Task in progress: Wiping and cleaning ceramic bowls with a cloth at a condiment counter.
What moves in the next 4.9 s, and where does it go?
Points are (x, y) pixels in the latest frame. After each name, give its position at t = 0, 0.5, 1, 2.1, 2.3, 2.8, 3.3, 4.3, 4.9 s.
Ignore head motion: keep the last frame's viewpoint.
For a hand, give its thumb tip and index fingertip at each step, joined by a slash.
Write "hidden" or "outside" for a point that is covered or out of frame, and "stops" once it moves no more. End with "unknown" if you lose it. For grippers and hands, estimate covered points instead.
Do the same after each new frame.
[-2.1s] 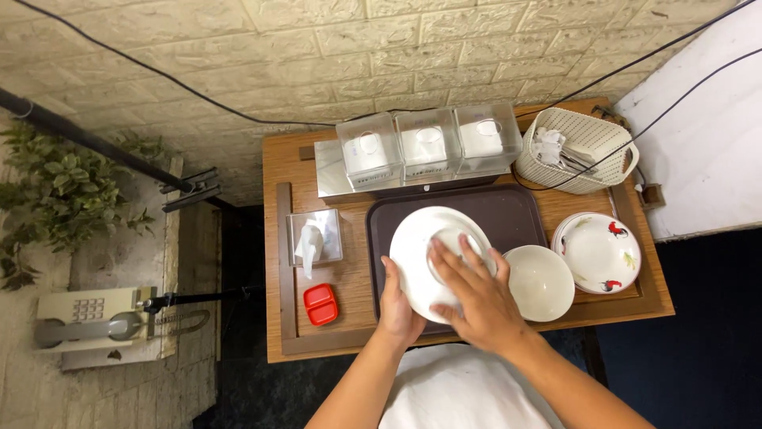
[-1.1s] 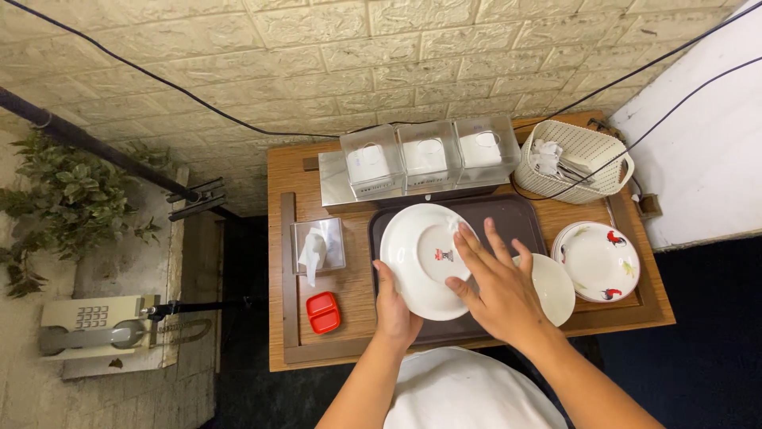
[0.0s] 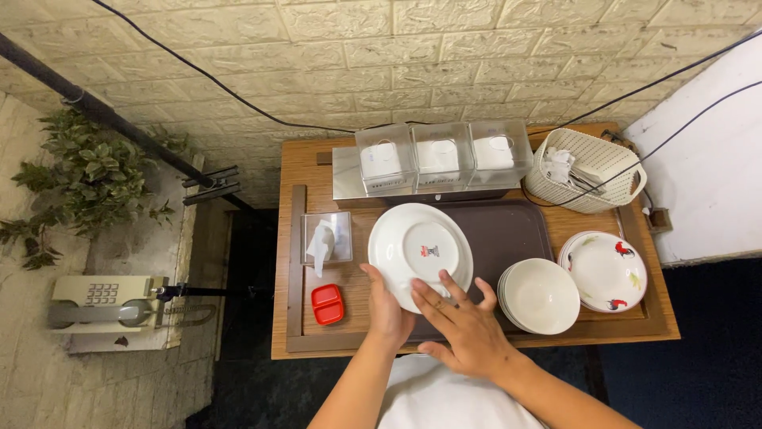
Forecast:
white rooster-patterned plate: (420, 257) (443, 267) (427, 254) (426, 254) (432, 265) (432, 269) (437, 275) (454, 289) (458, 273)
small crumpled white tissue: (408, 287) (393, 262) (474, 242) (468, 248) (467, 222) (464, 234) (472, 249) (493, 253) (484, 225)
left hand: (361, 267)/(396, 247) (388, 271)/(428, 255) (366, 250)/(406, 234) (360, 253)/(404, 233) (362, 257)/(410, 239) (363, 258)/(411, 242) (372, 255)/(418, 247) (391, 264)/(434, 261) (412, 266)/(448, 275)
right hand: (419, 346)/(416, 293) (410, 316)/(402, 271) (483, 282)/(475, 250) (480, 285)/(468, 255) (485, 262)/(471, 233) (479, 267)/(467, 245) (486, 276)/(478, 262) (507, 274)/(495, 261) (456, 283)/(482, 231)

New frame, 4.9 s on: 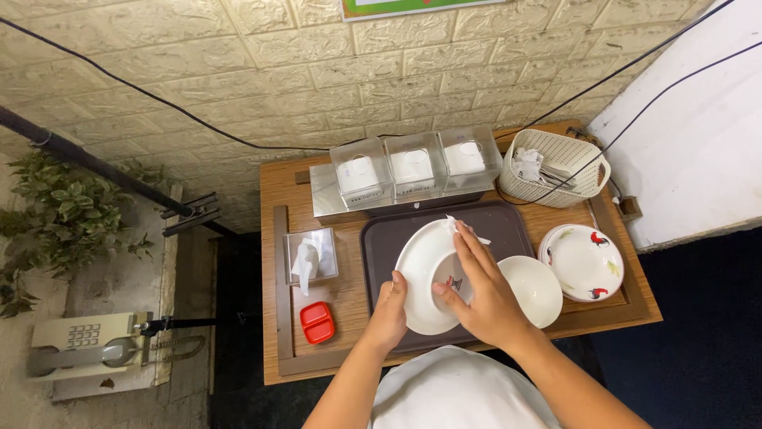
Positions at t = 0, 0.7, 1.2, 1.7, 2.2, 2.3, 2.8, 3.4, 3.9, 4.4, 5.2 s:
white rooster-patterned plate: (441, 276) (441, 286) (444, 292) (409, 265) (436, 283) (438, 287) (416, 259) (477, 262) (616, 278) (580, 253) (569, 256)
small crumpled white tissue: (457, 228) (419, 259) (432, 250) (464, 259) (429, 223) (407, 235) (427, 297) (526, 239) (660, 302) (628, 295) hidden
left hand: (395, 274)/(432, 280) (411, 286)/(437, 311) (417, 292)/(439, 317) (354, 269)/(389, 248) (378, 273)/(417, 257) (380, 276)/(418, 262) (359, 263)/(398, 247) (424, 252)/(452, 244) (633, 309)/(644, 288) (567, 276)/(565, 273) (553, 282)/(549, 284)
right hand: (437, 287)/(456, 233) (429, 310)/(431, 267) (436, 290)/(441, 257) (455, 307)/(460, 271) (445, 271)/(444, 232) (419, 285)/(421, 242) (419, 334)/(410, 316) (530, 258)/(526, 243) (663, 243)/(621, 252) (617, 253)/(609, 268) (605, 250)/(604, 266)

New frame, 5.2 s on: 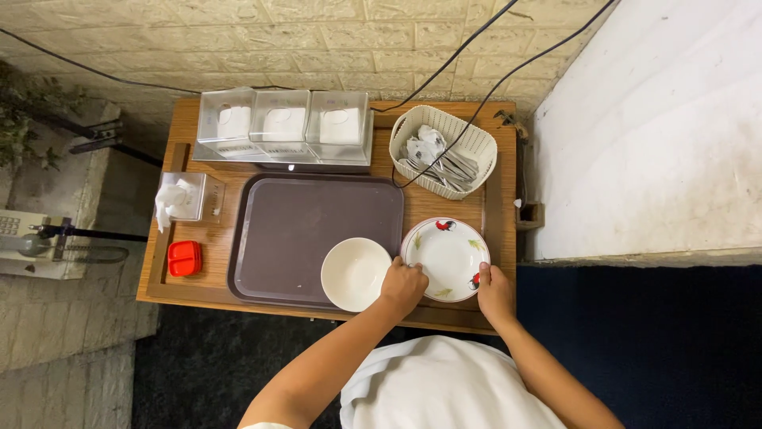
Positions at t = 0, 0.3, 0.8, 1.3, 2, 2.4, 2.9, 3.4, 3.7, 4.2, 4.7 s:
white rooster-patterned bowl: (356, 274) (356, 274) (363, 275) (363, 278) (269, 252) (255, 253) (248, 253) (242, 252) (241, 258) (242, 260) (232, 253)
small crumpled white tissue: hidden hidden hidden (407, 314) (247, 250) (200, 233) (192, 280) (199, 256) (225, 242) (206, 292) hidden
left hand: (414, 282)/(413, 282) (411, 287)/(410, 288) (365, 266)/(363, 248) (326, 268)/(321, 276) (231, 222)/(275, 229) (211, 226)/(257, 229) (204, 231)/(243, 229) (192, 237)/(231, 219) (191, 243)/(232, 223) (193, 245)/(228, 230) (180, 243)/(215, 223)
right hand: (481, 261)/(483, 278) (474, 266)/(483, 282) (401, 273)/(418, 283) (386, 271)/(397, 289) (243, 248)/(257, 242) (196, 263)/(211, 232) (189, 284)/(193, 275) (199, 259)/(200, 255) (223, 241)/(225, 237) (210, 294)/(206, 292) (229, 281)/(222, 278)

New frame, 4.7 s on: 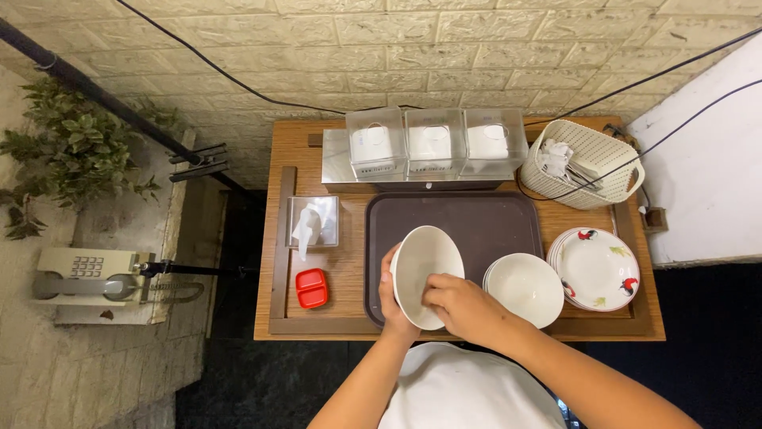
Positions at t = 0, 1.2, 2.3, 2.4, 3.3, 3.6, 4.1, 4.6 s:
white rooster-patterned bowl: (427, 278) (444, 283) (442, 270) (442, 266) (453, 290) (432, 267) (405, 256) (436, 267)
small crumpled white tissue: hidden hidden hidden hidden (423, 247) (465, 248) (482, 271) (489, 271)
left hand: (382, 271)/(405, 246) (399, 274)/(424, 250) (407, 265)/(420, 237) (412, 264)/(422, 234) (414, 252)/(461, 253) (390, 250)/(431, 242) (360, 255)/(393, 233) (379, 251)/(413, 242)
right hand: (435, 309)/(425, 305) (438, 271)/(428, 266) (423, 289)/(419, 285) (426, 273)/(423, 269) (437, 255)/(427, 248) (466, 251)/(464, 246) (487, 272)/(486, 263) (466, 264)/(459, 248)

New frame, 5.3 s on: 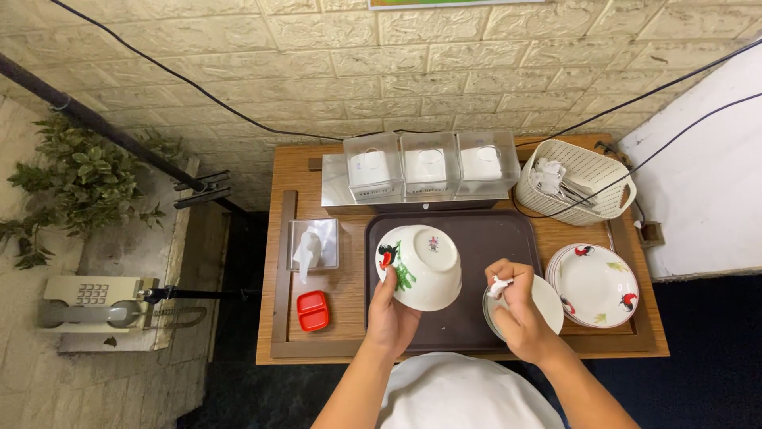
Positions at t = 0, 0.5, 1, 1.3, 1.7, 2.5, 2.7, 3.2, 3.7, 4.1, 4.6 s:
white rooster-patterned bowl: (419, 267) (445, 283) (442, 285) (445, 293) (443, 289) (434, 287) (413, 279) (422, 274) (418, 274) (418, 273) (425, 272)
small crumpled white tissue: (498, 286) (473, 254) (440, 285) (442, 259) (427, 279) (460, 252) (455, 273) (440, 266) (435, 286) (447, 285) (447, 256)
left hand: (390, 264)/(413, 250) (403, 277)/(435, 281) (412, 281)/(442, 301) (415, 287)/(443, 311) (418, 285)/(438, 313) (410, 284)/(429, 299) (365, 272)/(400, 255) (382, 264)/(412, 254) (378, 268)/(407, 257) (384, 268)/(413, 263) (399, 267)/(426, 285)
right hand: (496, 310)/(498, 279) (474, 272)/(474, 249) (439, 288)/(439, 276) (444, 270)/(444, 262) (435, 289)/(434, 279) (469, 256)/(462, 255) (458, 281)/(457, 280) (440, 271)/(446, 263) (437, 290)/(438, 286) (452, 280)/(454, 278) (451, 259)/(448, 253)

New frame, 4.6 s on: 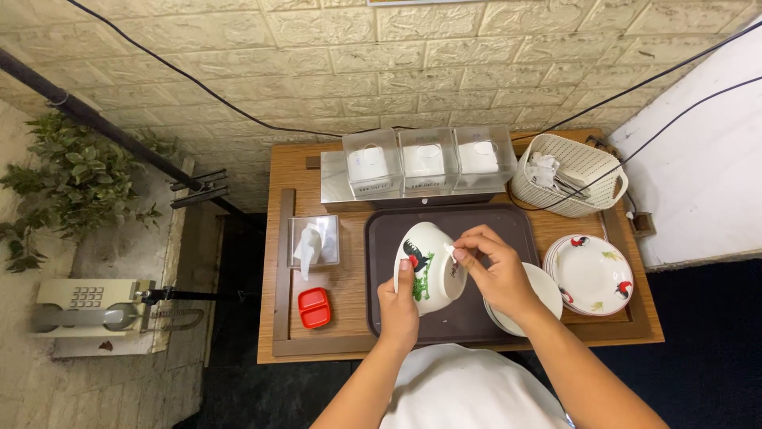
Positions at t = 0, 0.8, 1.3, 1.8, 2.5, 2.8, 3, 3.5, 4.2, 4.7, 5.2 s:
white rooster-patterned bowl: (429, 268) (423, 269) (438, 276) (413, 260) (420, 259) (428, 256) (434, 261) (456, 280) (428, 263) (443, 284) (431, 287)
small crumpled white tissue: (451, 251) (458, 273) (451, 251) (435, 287) (427, 278) (442, 286) (466, 267) (447, 275) (437, 296) (449, 267) (454, 269)
left hand: (403, 264)/(430, 281) (380, 259)/(407, 247) (401, 263)/(430, 265) (376, 256)/(402, 244) (394, 260)/(424, 254) (382, 258)/(411, 239) (386, 257)/(416, 240) (429, 261)/(452, 277) (382, 260)/(408, 241) (403, 270)/(428, 262) (398, 274)/(420, 269)
right hand: (455, 254)/(452, 249) (460, 272)/(462, 265) (454, 255)/(451, 248) (437, 298)/(429, 291) (430, 285)/(429, 276) (445, 292)/(450, 285) (467, 273)/(472, 267) (455, 281)/(454, 273) (443, 306)/(445, 297) (454, 271)/(453, 263) (456, 272)/(457, 266)

